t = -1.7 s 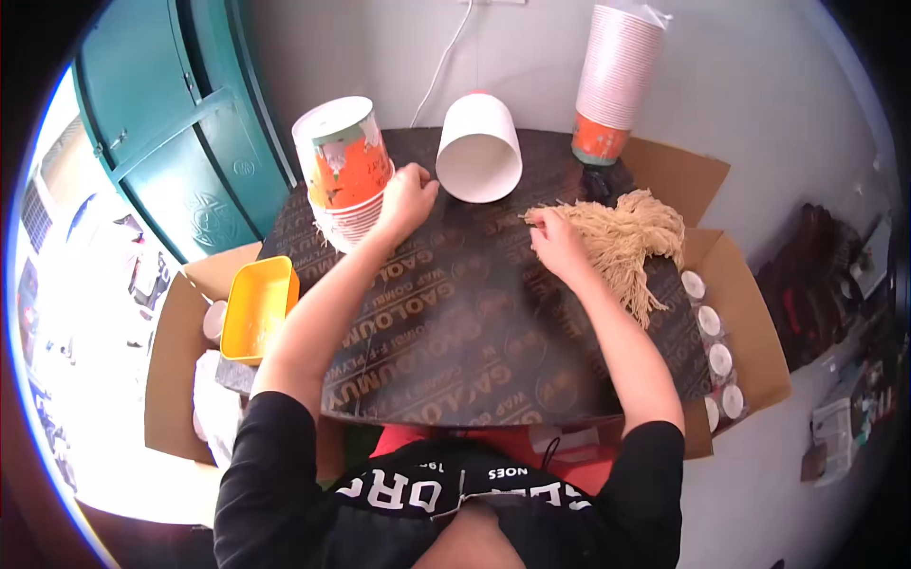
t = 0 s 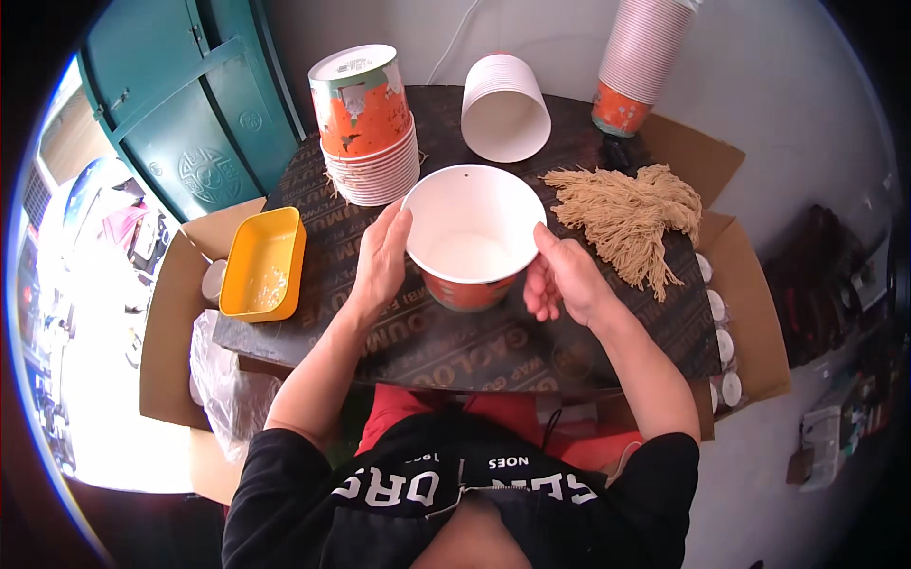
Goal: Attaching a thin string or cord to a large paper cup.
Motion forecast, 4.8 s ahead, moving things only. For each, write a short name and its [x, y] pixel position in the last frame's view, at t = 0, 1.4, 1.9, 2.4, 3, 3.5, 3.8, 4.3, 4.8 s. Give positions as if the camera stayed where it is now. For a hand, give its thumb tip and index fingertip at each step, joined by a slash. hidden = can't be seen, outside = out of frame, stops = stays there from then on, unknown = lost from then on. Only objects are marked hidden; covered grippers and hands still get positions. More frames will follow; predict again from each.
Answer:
large orange paper cup with white interior: [473, 239] [479, 226] [467, 227] [449, 235] [441, 235] stops
left hand: [405, 208]/[420, 196] [432, 280]/[432, 274] [427, 287]/[420, 280] [269, 256]/[269, 255] [223, 249]/[224, 234] [330, 288]/[345, 278] [559, 361]/[565, 356] [624, 266]/[631, 265] [627, 255]/[616, 250]
right hand: [542, 224]/[540, 290] [456, 284]/[450, 274] [442, 286]/[439, 275] [489, 286]/[491, 264] [669, 278]/[668, 275] [659, 250]/[655, 263] [668, 251]/[663, 256] [665, 247]/[661, 252] [656, 246]/[652, 255]

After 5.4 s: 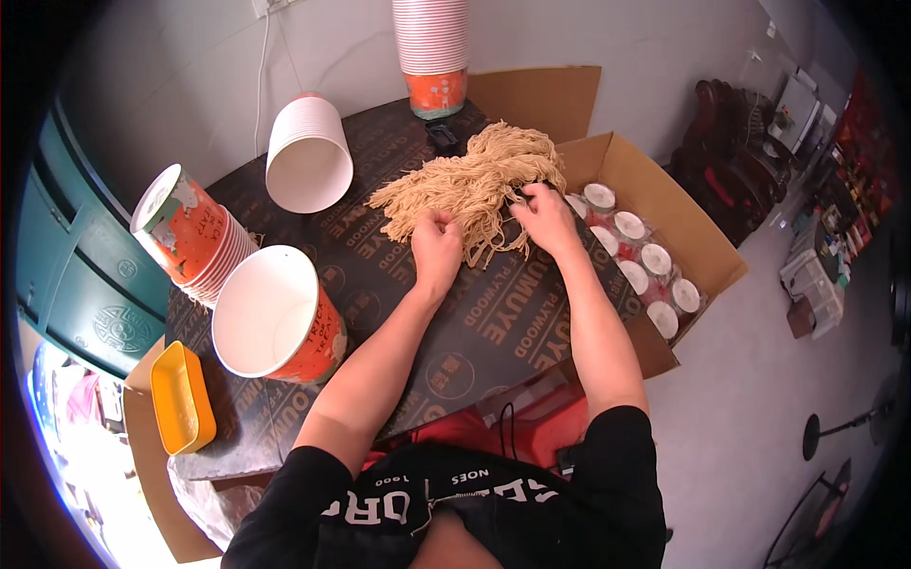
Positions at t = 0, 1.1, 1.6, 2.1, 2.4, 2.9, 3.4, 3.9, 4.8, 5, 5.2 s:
single strand of tan string: hidden hidden hidden hidden hidden hidden hidden hidden [513, 241] [470, 270] [444, 310]
left hand: [447, 223]/[450, 224] [496, 266]/[521, 248] [497, 273]/[516, 262] [500, 274]/[521, 248] [516, 277]/[531, 249] [525, 289]/[536, 267] [533, 309]/[550, 291] [559, 389]/[570, 370] [409, 466]/[420, 447] [394, 464]/[404, 445] [373, 451]/[381, 434]
right hand: [515, 210]/[526, 192] [540, 238]/[543, 242] [544, 242]/[545, 244] [540, 251]/[542, 252] [548, 257]/[550, 261] [542, 245]/[549, 241] [528, 231]/[534, 231] [539, 234]/[534, 234] [525, 268]/[523, 266] [461, 341]/[461, 337] [403, 381]/[405, 377]

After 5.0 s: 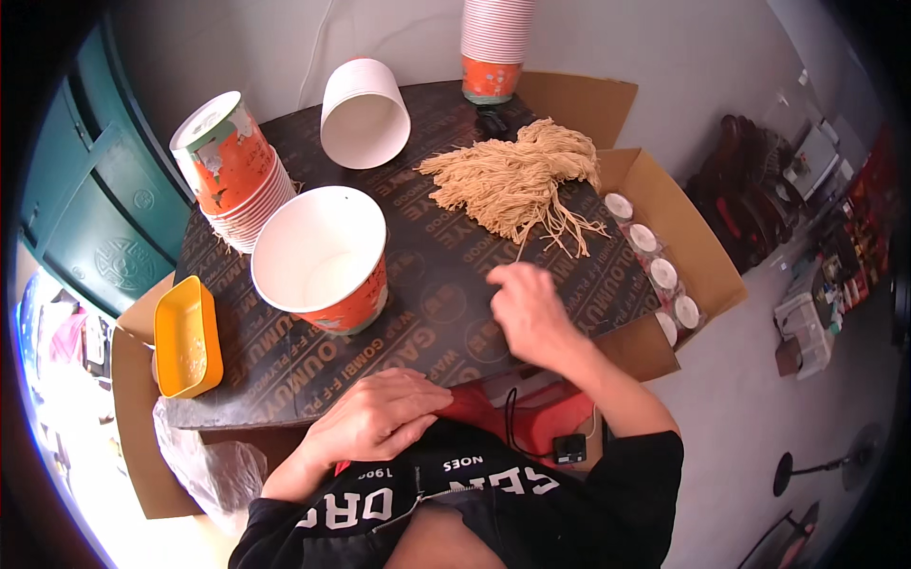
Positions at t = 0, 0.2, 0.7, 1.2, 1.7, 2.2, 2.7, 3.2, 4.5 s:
large orange paper cup with white interior: [323, 260] [323, 260] [323, 260] [323, 260] [329, 262] [323, 290] [325, 289] [325, 287] [312, 291]
single strand of tan string: [522, 245] [501, 275] [453, 288] [448, 305] [447, 300] [465, 282] [466, 284] [462, 289] [399, 319]
left hand: [432, 420]/[447, 401] [416, 404]/[429, 386] [367, 346]/[375, 351] [352, 361]/[354, 367] [271, 301]/[274, 284] [346, 336]/[342, 323] [350, 317]/[360, 299] [365, 318]/[371, 313] [359, 313]/[359, 310]
right hand: [503, 310]/[503, 306] [448, 338]/[452, 334] [395, 343]/[388, 347] [370, 360]/[374, 360] [373, 348]/[378, 353] [399, 319]/[403, 324] [397, 321]/[400, 323] [386, 319]/[392, 319] [391, 289]/[376, 286]

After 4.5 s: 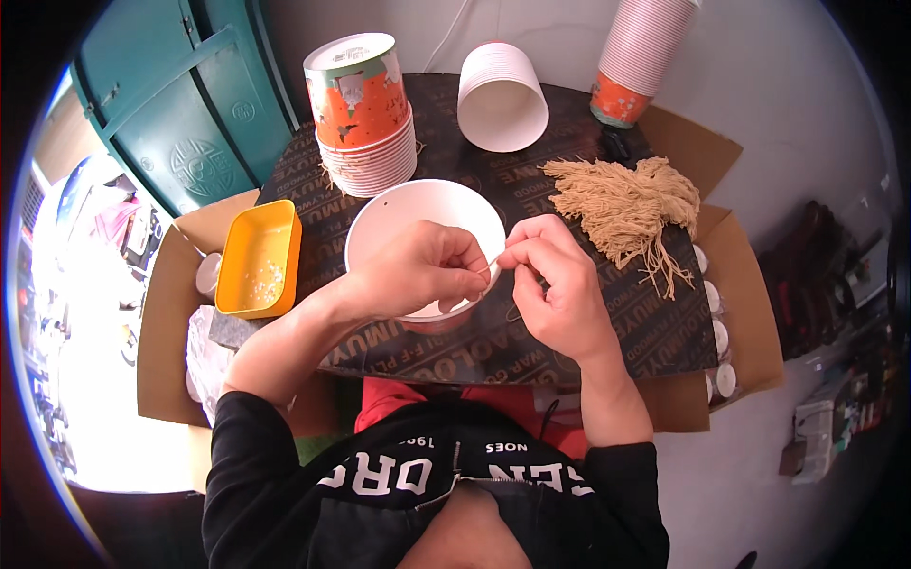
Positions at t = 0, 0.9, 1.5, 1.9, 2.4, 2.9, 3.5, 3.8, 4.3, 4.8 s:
large orange paper cup with white interior: [427, 255] [433, 255] [439, 257] [437, 258] [440, 254] [437, 253] [436, 247] [444, 250] stops
single strand of tan string: [515, 307] [490, 264] [497, 268] [494, 262] [495, 265] [498, 261] [489, 283] [495, 287] [500, 291] [494, 297]
left hand: [477, 290]/[476, 287] [477, 279]/[470, 276] [475, 296]/[476, 287] [473, 288]/[477, 275] [479, 287]/[473, 279] [471, 277]/[466, 275] [462, 261]/[459, 257] [466, 272]/[471, 263] [484, 291]/[470, 283] [471, 290]/[481, 276]
right hand: [517, 277]/[506, 270] [496, 285]/[502, 279] [494, 298]/[500, 293] [499, 276]/[498, 266] [502, 276]/[495, 260] [497, 290]/[507, 286] [504, 294]/[512, 294] [503, 287]/[507, 288] [501, 280]/[490, 290] [506, 279]/[490, 291]

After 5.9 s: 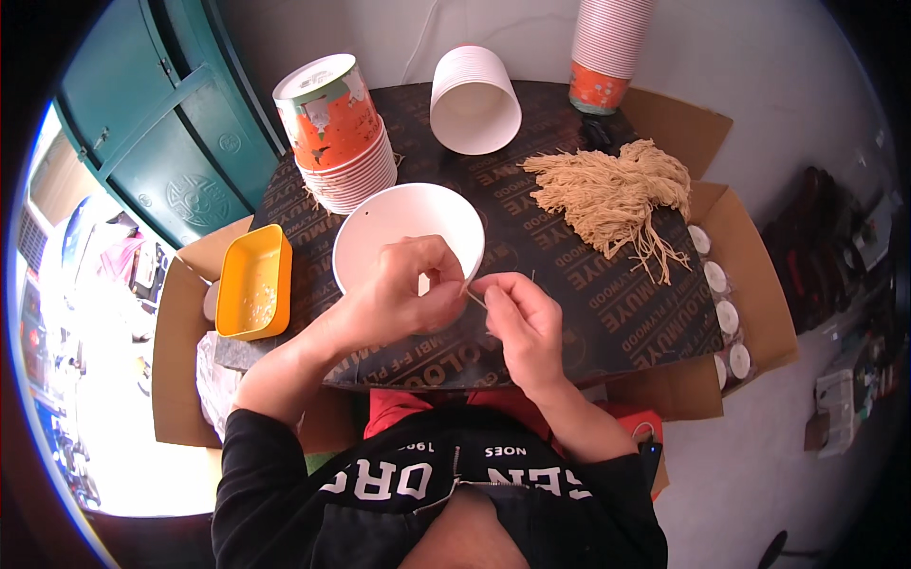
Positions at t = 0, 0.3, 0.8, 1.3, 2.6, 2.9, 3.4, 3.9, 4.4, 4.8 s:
large orange paper cup with white interior: [411, 256] [410, 256] [410, 256] [406, 257] [386, 255] stops
single strand of tan string: [477, 299] [493, 304] [500, 306] [521, 266] [507, 245] [458, 243] [463, 239] [462, 229] [459, 227] [456, 225]
left hand: [452, 295]/[450, 287] [450, 287]/[444, 287] [443, 290]/[440, 290] [387, 237]/[398, 237] [481, 352]/[480, 351] [457, 340]/[450, 341] [421, 309]/[416, 309] [375, 261]/[370, 272] [380, 254]/[375, 264] [406, 261]/[410, 255]
right hand: [484, 293]/[474, 296] [507, 311]/[512, 309] [544, 300]/[539, 312] [546, 263]/[536, 273] [554, 255]/[527, 247] [482, 304]/[470, 273] [456, 310]/[458, 308] [456, 301]/[465, 304] [450, 295]/[458, 297] [447, 299]/[454, 297]

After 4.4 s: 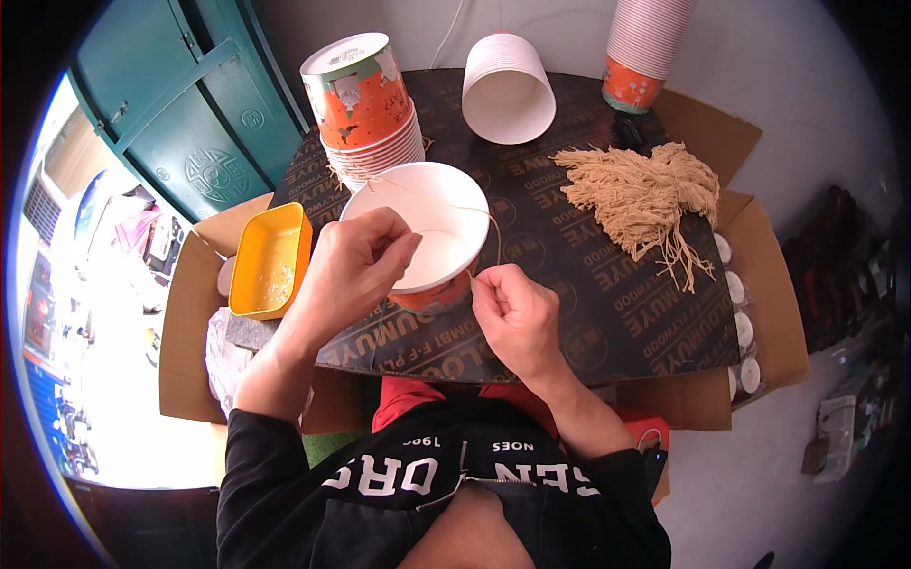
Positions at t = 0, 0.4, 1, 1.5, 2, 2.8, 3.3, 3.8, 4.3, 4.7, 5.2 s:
single strand of tan string: [491, 218] [488, 215] [488, 214] [485, 219] [461, 215] [398, 207] [400, 210] [417, 214] stops
left hand: [408, 240]/[402, 250] [435, 248]/[439, 243] [447, 272]/[449, 268] [448, 268]/[440, 276] [465, 271]/[460, 272] [458, 265]/[450, 268] [458, 282]/[452, 272] [455, 272]/[445, 271] [450, 272]/[439, 267] [457, 273]/[448, 270] [457, 274]/[445, 272]
right hand: [476, 286]/[485, 290] [473, 291]/[481, 289] [469, 279]/[475, 277] [469, 288]/[470, 281] [492, 226]/[481, 214] [473, 264]/[476, 258] [482, 265]/[478, 259] [474, 272]/[464, 258] [481, 268]/[483, 261] [485, 269]/[474, 257] [484, 274]/[475, 264]

